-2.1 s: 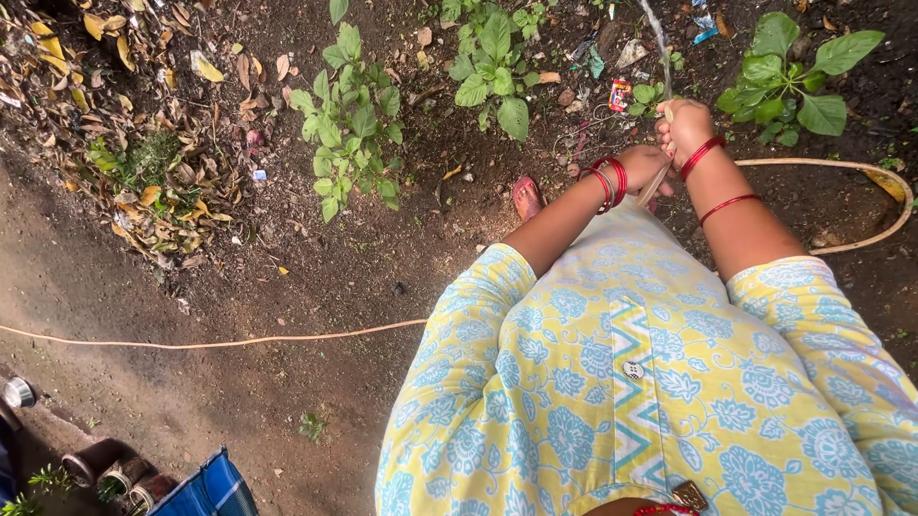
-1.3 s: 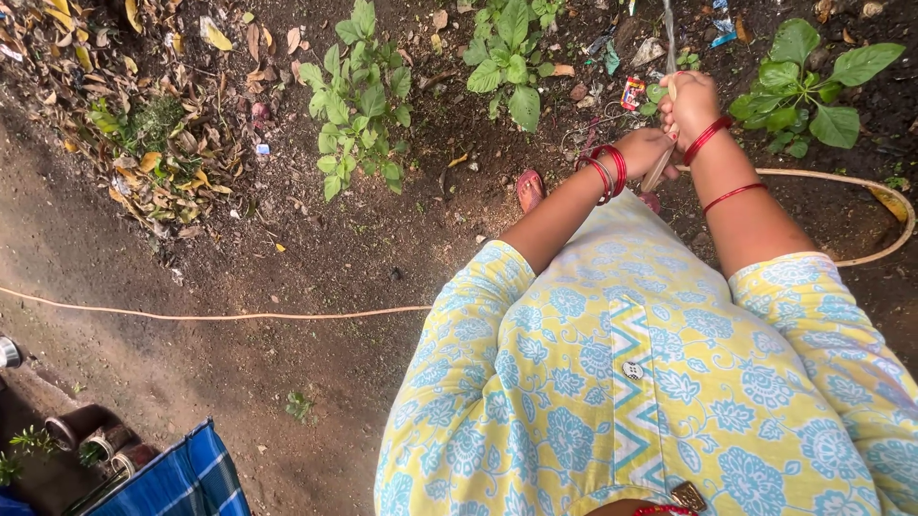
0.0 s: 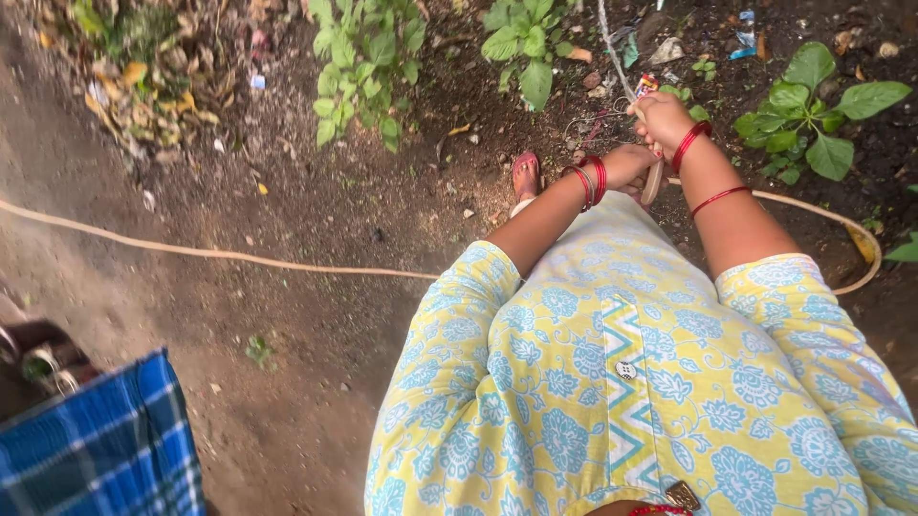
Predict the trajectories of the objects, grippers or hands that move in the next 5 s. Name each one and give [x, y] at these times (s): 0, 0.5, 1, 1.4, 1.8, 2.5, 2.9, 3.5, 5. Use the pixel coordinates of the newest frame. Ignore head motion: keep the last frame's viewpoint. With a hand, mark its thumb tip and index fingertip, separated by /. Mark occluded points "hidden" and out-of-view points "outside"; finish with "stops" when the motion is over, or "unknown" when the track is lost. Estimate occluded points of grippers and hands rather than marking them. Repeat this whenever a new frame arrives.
beige garden hose: [654, 178] [661, 146] [627, 144] [604, 182] [601, 181] [627, 157] [625, 157] [624, 156] [621, 136]
left hand: [660, 153]/[667, 169] [647, 133]/[656, 138] [627, 131]/[631, 141] [606, 166]/[613, 177] [601, 161]/[608, 175] [623, 138]/[628, 148] [622, 133]/[625, 147] [617, 125]/[625, 145] [615, 105]/[621, 126]
right hand: [641, 101]/[629, 111] [646, 72]/[635, 82] [627, 62]/[611, 71] [606, 116]/[593, 119] [606, 118]/[595, 121] [622, 97]/[612, 104] [621, 90]/[611, 97] [617, 90]/[603, 97] [616, 65]/[605, 72]

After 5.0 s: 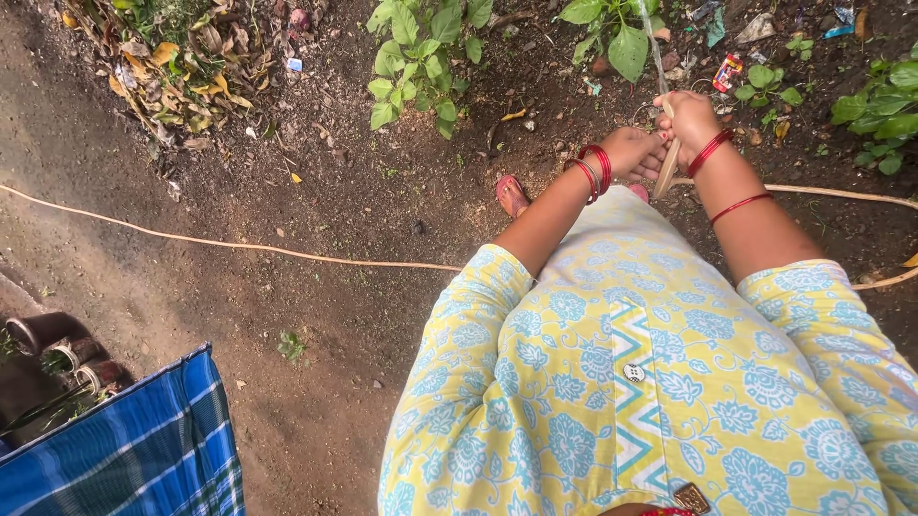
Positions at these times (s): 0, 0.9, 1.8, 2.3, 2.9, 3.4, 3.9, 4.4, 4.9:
beige garden hose: [668, 166] [667, 154] [664, 167] [667, 162] [665, 163] [664, 165] [679, 148] [674, 165] [676, 166]
right hand: [669, 95]/[657, 101] [670, 79]/[658, 87] [688, 101]/[677, 102] [695, 91]/[681, 94] [694, 91]/[680, 95] [675, 98]/[660, 102] [690, 70]/[676, 74] [688, 95]/[674, 102] [693, 94]/[679, 99]

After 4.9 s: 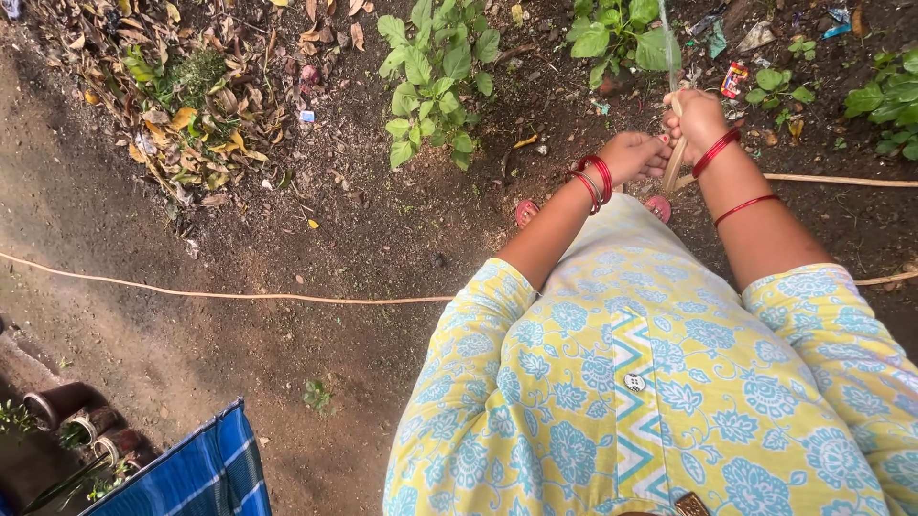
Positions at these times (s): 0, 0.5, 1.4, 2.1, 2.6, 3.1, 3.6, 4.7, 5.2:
beige garden hose: [673, 165] [672, 170] [666, 170] [647, 155] [643, 146] [645, 145] [648, 148] [651, 141] [654, 141]
left hand: [665, 138]/[670, 156] [664, 144]/[671, 161] [655, 142]/[662, 160] [650, 136]/[652, 168] [642, 134]/[639, 170] [643, 135]/[639, 170] [646, 139]/[640, 175] [647, 130]/[644, 168] [651, 130]/[647, 167]
right hand: [680, 93]/[666, 100] [676, 101]/[663, 108] [667, 103]/[657, 108] [655, 80]/[643, 84] [650, 81]/[636, 87] [656, 80]/[640, 87] [659, 89]/[644, 94] [657, 80]/[645, 87] [662, 79]/[649, 87]

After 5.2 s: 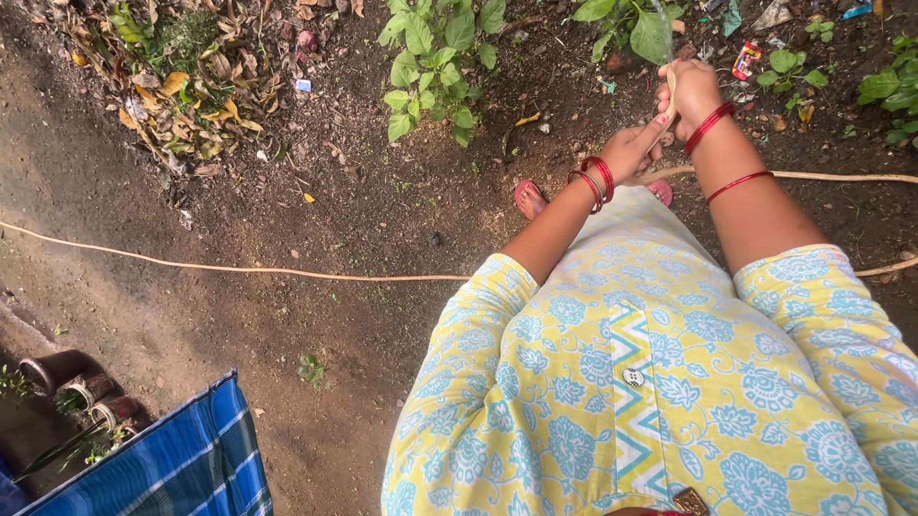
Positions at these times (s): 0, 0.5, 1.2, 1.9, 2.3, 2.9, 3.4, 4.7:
right hand: [676, 64]/[662, 71] [685, 59]/[667, 67] [692, 66]/[675, 73] [705, 65]/[689, 69] [710, 66]/[691, 68] [708, 65]/[690, 68] [703, 70]/[686, 76] [685, 59]/[670, 63]

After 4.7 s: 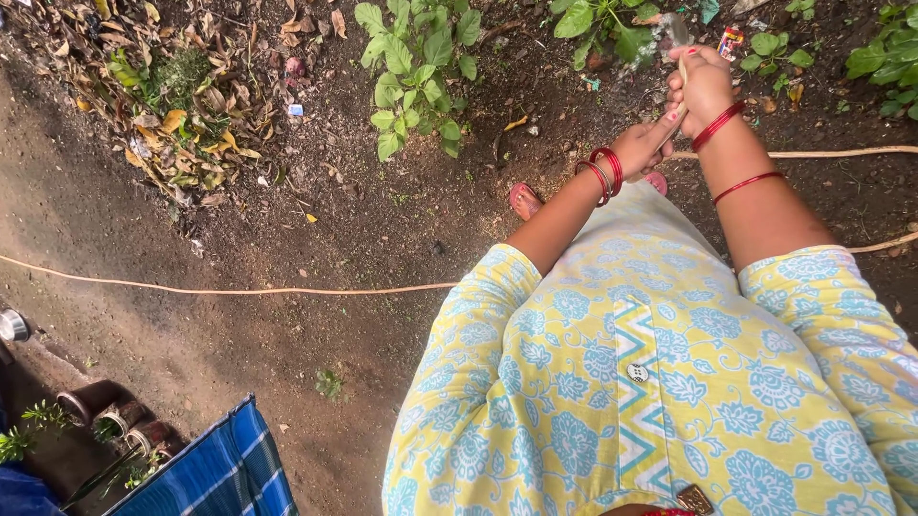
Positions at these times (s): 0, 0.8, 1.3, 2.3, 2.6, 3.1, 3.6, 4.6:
left hand: [672, 114]/[665, 153] [667, 113]/[664, 152] [669, 108]/[668, 149] [661, 82]/[687, 99] [667, 85]/[687, 98] [669, 83]/[688, 103] [670, 83]/[690, 99] [671, 85]/[695, 106]
right hand: [687, 49]/[672, 54] [677, 51]/[663, 62] [667, 52]/[654, 62] [631, 40]/[620, 53] [638, 44]/[628, 57] [640, 39]/[633, 52] [640, 36]/[634, 46] [638, 44]/[629, 56]

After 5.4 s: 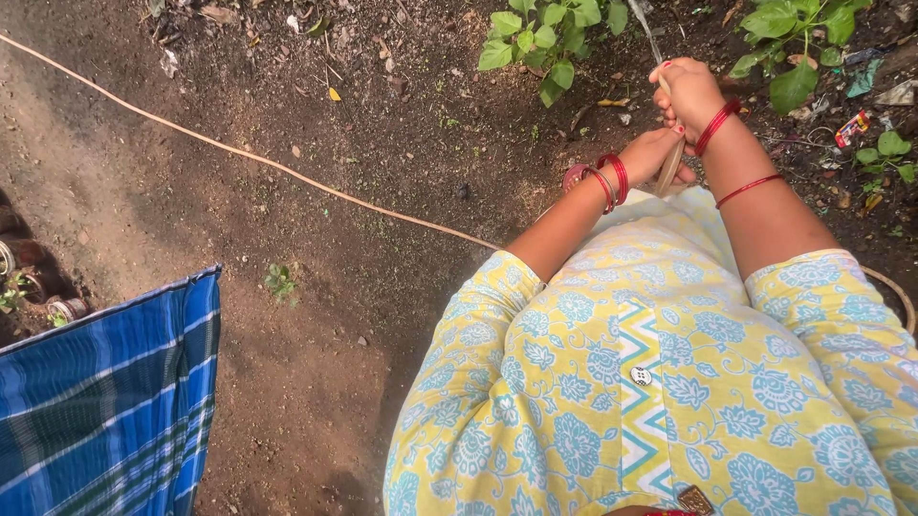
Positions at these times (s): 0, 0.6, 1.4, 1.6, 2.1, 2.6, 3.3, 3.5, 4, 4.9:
beige garden hose: [670, 165] [674, 164] [693, 153] [691, 157] [692, 164] [691, 164] [688, 157] [686, 160] [687, 162] [699, 166]
left hand: [680, 125]/[694, 141] [679, 126]/[695, 142] [703, 110]/[713, 127] [704, 122]/[712, 134] [707, 132]/[712, 151] [705, 134]/[711, 153] [701, 121]/[708, 140] [700, 126]/[709, 136] [691, 136]/[702, 146] [613, 115]/[631, 115]
right hand: [666, 70]/[653, 79] [660, 79]/[649, 86] [679, 66]/[671, 77] [681, 77]/[674, 85] [695, 83]/[686, 89] [695, 80]/[688, 84] [688, 61]/[679, 69] [683, 68]/[674, 76] [659, 84]/[652, 98] [682, 97]/[673, 109]

